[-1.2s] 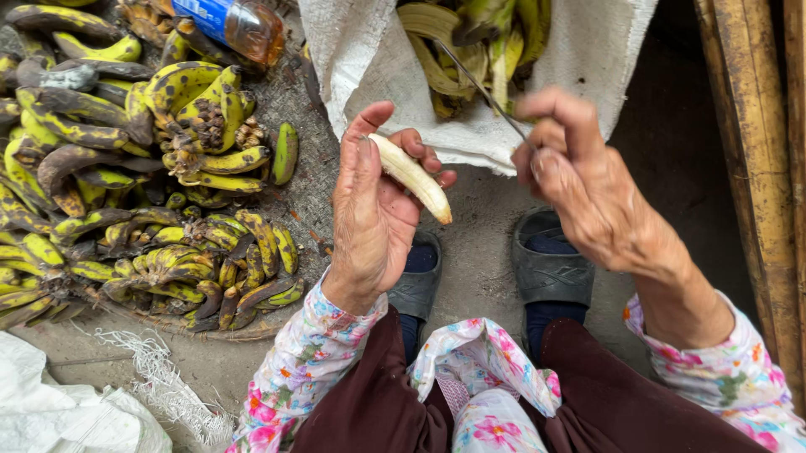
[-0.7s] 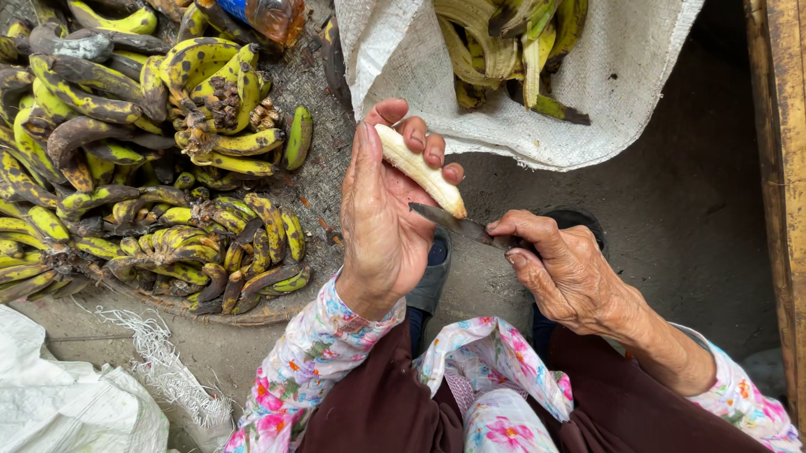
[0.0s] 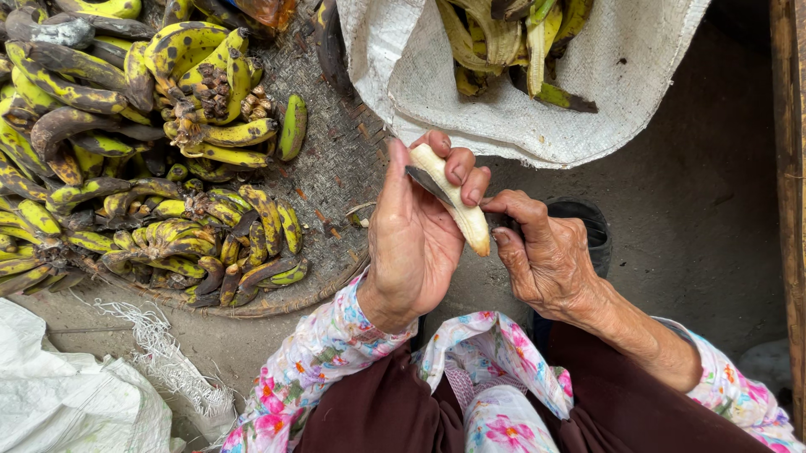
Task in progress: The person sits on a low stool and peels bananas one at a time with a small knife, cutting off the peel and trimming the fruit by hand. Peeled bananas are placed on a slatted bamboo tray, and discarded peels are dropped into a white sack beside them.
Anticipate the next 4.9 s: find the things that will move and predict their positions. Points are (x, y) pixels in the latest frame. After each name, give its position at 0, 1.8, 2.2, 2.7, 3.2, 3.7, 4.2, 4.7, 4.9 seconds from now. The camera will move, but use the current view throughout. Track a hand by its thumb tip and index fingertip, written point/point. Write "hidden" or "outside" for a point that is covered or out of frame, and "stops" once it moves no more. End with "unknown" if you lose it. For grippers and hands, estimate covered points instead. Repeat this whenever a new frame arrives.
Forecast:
dark-bladed knife: (460, 205) hidden (679, 285) (493, 193) (526, 158) (517, 185) (535, 188) (543, 142) (577, 104)
ripe yellow banana: (266, 216) (266, 216) (287, 212) (323, 254) (489, 204) (517, 168) (490, 207) (498, 186) (487, 173)
left hand: (388, 138)/(440, 157) (282, 209)/(243, 187) (313, 215)/(282, 195) (324, 295)/(317, 265) (492, 225)/(493, 152) (503, 190)/(505, 148) (518, 228)/(493, 167) (511, 214)/(522, 141) (517, 201)/(517, 90)

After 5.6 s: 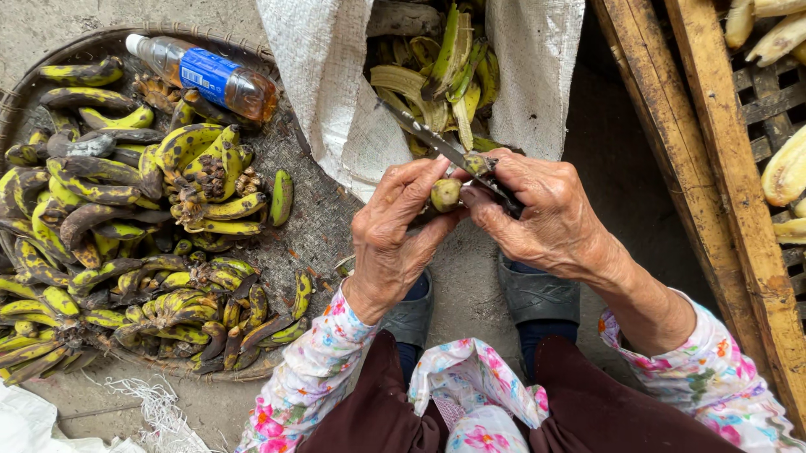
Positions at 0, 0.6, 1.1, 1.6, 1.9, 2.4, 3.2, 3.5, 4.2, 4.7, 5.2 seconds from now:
dark-bladed knife: (463, 161) (562, 136) (539, 114) (468, 180) (487, 158) (530, 154) (585, 130) (448, 104) (459, 261) (451, 256) (443, 247)
ripe yellow banana: (445, 196) (391, 192) (290, 192) (397, 187) (410, 193) (422, 208) (413, 226) (407, 212) (390, 205) (411, 224) (431, 234)
spotted yellow banana peel: hidden hidden hidden hidden hidden (476, 199) (494, 161) (455, 111) (462, 125) stops
yellow strip of peel: hidden (466, 186) (488, 91) hidden hidden hidden hidden hidden hidden hidden hidden
left hand: (459, 214)/(445, 154) (401, 206)/(385, 159) (230, 201)/(236, 145) (361, 176)/(375, 132) (377, 183)/(398, 140) (444, 229)/(403, 158) (426, 239)/(414, 162) (357, 179)/(376, 147) (329, 170)/(349, 146) (358, 183)/(381, 166) (380, 185)/(405, 177)
right hand: (470, 197)/(467, 176) (514, 170)/(502, 169) (506, 126)/(506, 88) (452, 217)/(443, 193) (458, 206)/(460, 198) (483, 196)/(478, 191) (516, 164)/(513, 147) (503, 157)/(489, 116) (498, 279)/(482, 253) (480, 270)/(475, 246) (478, 263)/(474, 238)

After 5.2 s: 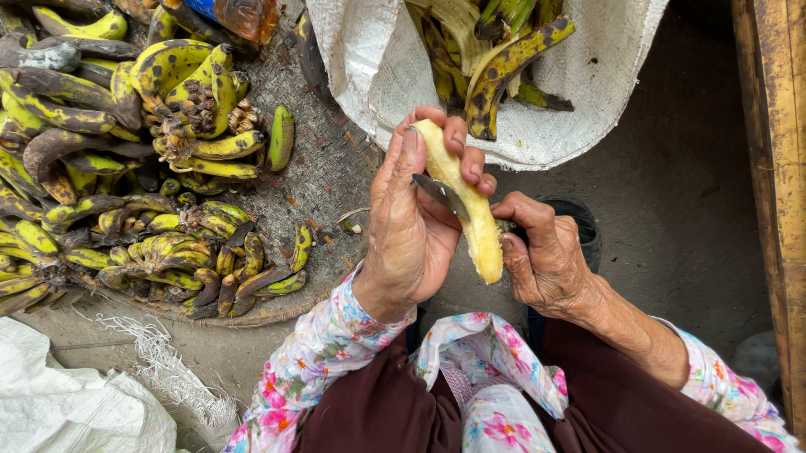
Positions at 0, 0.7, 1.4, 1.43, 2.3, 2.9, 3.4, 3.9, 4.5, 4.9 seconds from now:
dark-bladed knife: (466, 210) (466, 183) (559, 185) (567, 187) (593, 206) (625, 168) (574, 16) (553, 152) (517, 212) (475, 234)
ripe yellow banana: (463, 198) (468, 189) (465, 166) (475, 168) outside hidden hidden hidden hidden hidden
small green banana: (281, 137) (281, 137) (281, 137) (281, 137) (281, 137) (281, 137) (281, 137) (281, 137) (281, 137) (301, 174)
left hand: (408, 134)/(439, 126) (418, 149)/(444, 139) (444, 148)/(459, 100) (453, 150)/(472, 104) outside (621, 129)/(802, 41) (216, 185)/(176, 168) (197, 121)/(107, 106) (312, 160)/(270, 124) (313, 178)/(303, 144)
right hand: (503, 231)/(504, 203) (496, 211)/(500, 182) (579, 201)/(563, 181) (581, 197)/(566, 180) (599, 230)/(592, 214) (632, 222)/(630, 201) (598, 72)/(603, 60) (558, 181)/(550, 148) (509, 228)/(501, 209) (488, 251)/(469, 229)

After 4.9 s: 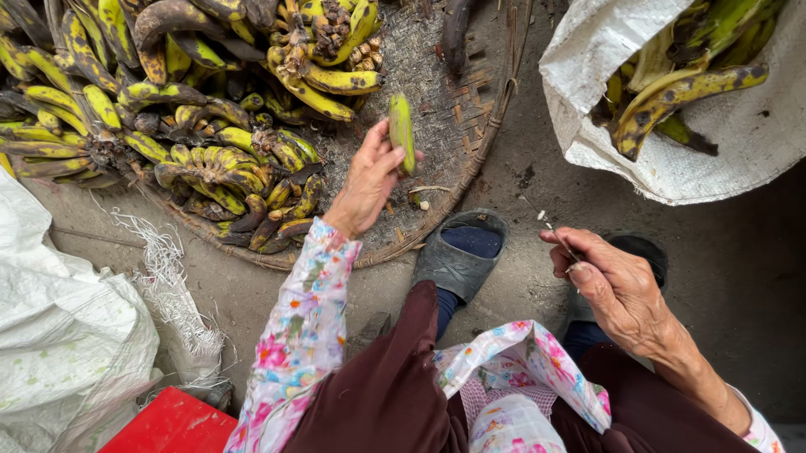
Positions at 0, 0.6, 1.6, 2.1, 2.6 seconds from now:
dark-bladed knife: (563, 245) (559, 231) (599, 237) (605, 238) (679, 125)
small green banana: (402, 132) (539, 205) (553, 251) (514, 174) (558, 161)
green strip of peel: hidden hidden hidden (570, 224) (635, 167)
left hand: (411, 139)/(408, 103) (523, 222)/(536, 197) (580, 295)/(559, 238) (509, 170)/(520, 161) (552, 161)/(544, 120)
right hand: (573, 266)/(555, 239) (576, 258)/(590, 190) (634, 252)/(581, 233) (639, 271)/(614, 238) (626, 197)/(664, 139)

